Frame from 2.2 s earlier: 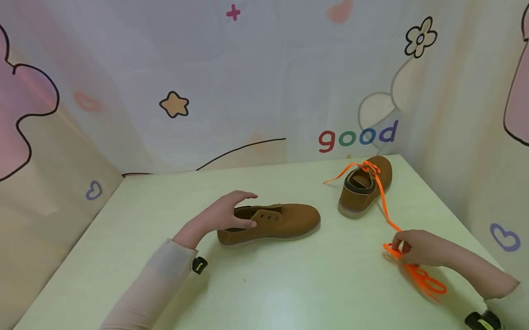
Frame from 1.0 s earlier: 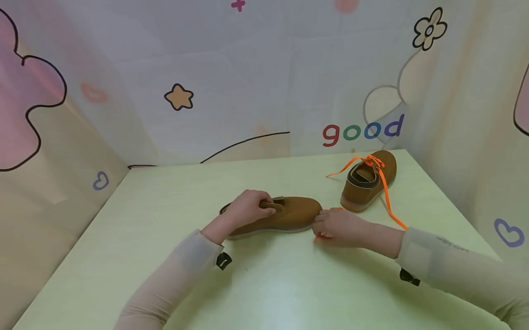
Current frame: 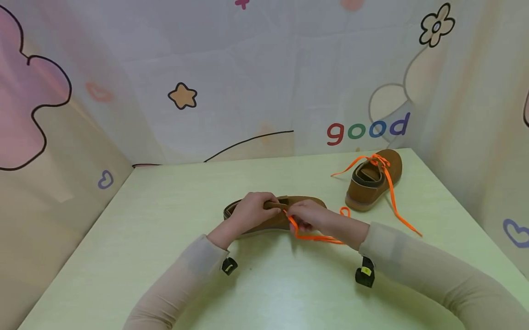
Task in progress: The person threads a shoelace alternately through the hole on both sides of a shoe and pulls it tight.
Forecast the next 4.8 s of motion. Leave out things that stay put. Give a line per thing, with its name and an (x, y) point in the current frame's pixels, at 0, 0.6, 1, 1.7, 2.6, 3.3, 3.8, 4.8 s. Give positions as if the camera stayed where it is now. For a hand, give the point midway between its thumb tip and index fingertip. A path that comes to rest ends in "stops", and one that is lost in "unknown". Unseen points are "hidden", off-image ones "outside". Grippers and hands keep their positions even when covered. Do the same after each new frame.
orange shoelace: (317, 237) (319, 237) (327, 231) (297, 198) (287, 227) stops
left hand: (281, 208) (280, 211) (279, 213) (276, 203) (271, 189) stops
right hand: (289, 215) (283, 211) (299, 182) (364, 122) (287, 203) (286, 203) (286, 204) (280, 194)

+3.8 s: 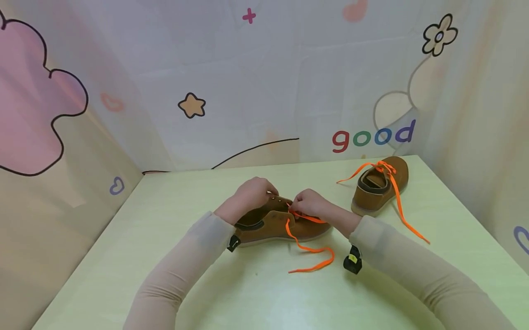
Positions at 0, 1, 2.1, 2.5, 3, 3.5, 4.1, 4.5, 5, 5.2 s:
orange shoelace: (292, 231) (291, 230) (288, 208) (302, 223) (321, 239) (310, 226) (301, 221) (287, 214) stops
left hand: (276, 194) (278, 195) (278, 200) (278, 213) (277, 216) (275, 219) (274, 218) (274, 218) (271, 209) (271, 206)
right hand: (293, 209) (286, 199) (329, 116) (299, 208) (288, 215) (284, 218) (281, 200) (301, 130) (297, 144) (290, 158)

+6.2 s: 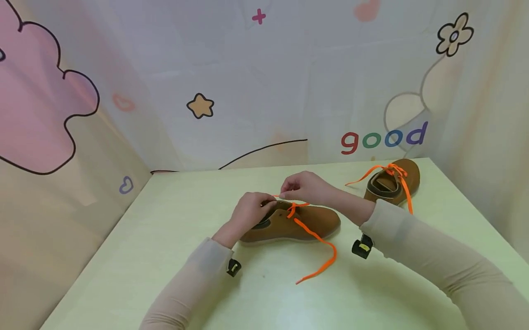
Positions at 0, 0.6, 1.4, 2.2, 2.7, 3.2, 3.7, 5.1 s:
orange shoelace: (298, 221) (294, 220) hidden (302, 221) (302, 221) (302, 221) (301, 221) (302, 206)
left hand: (279, 201) (259, 196) (286, 201) (283, 198) (283, 198) (282, 196) (282, 196) (286, 200)
right hand: (284, 194) (256, 157) unknown

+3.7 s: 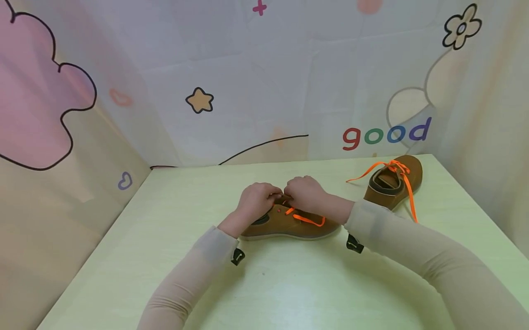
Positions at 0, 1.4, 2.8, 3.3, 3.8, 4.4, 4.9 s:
orange shoelace: (301, 218) (303, 204) (301, 213) (284, 207) (297, 206) (295, 214) (293, 211)
left hand: (283, 193) (286, 197) (286, 210) (284, 212) (285, 213) (265, 197) (264, 204)
right hand: (292, 200) (302, 145) (291, 206) (283, 209) (287, 170) (293, 209) (271, 179)

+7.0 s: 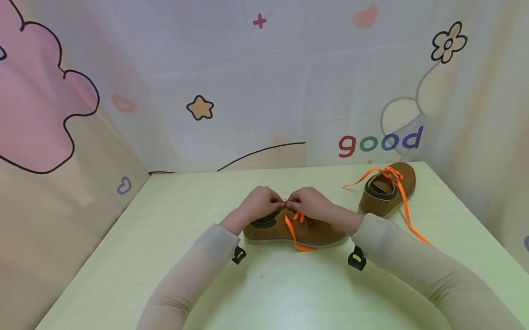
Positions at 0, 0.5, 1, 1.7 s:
left hand: (286, 203) (286, 204) (285, 204) (266, 215)
right hand: (289, 205) (291, 179) (301, 136) (308, 199)

